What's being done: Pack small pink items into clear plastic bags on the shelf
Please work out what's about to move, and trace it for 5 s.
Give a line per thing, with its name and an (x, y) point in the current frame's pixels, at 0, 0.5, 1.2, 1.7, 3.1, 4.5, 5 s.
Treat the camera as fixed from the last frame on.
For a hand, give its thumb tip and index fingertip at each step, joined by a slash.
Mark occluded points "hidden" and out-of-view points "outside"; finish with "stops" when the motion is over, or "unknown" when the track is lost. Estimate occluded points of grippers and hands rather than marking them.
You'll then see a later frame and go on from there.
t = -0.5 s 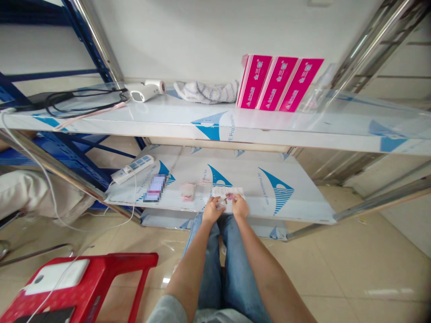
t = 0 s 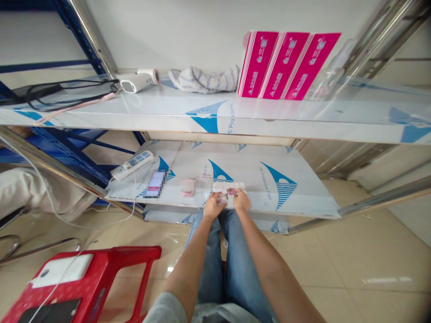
small pink item: (232, 192) (228, 192) (227, 195) (226, 196) (222, 197) hidden hidden
left hand: (225, 204)/(222, 193) (225, 204)/(222, 193) (223, 202)/(220, 192) (223, 202)/(220, 192) (223, 200)/(219, 189) (216, 192)/(217, 194) (215, 192)/(217, 193)
right hand: (236, 194)/(235, 193) (233, 192)/(231, 192) (230, 197)/(230, 195) (228, 198)/(229, 199) (222, 196)/(221, 197) (228, 192)/(227, 193) (227, 193)/(226, 195)

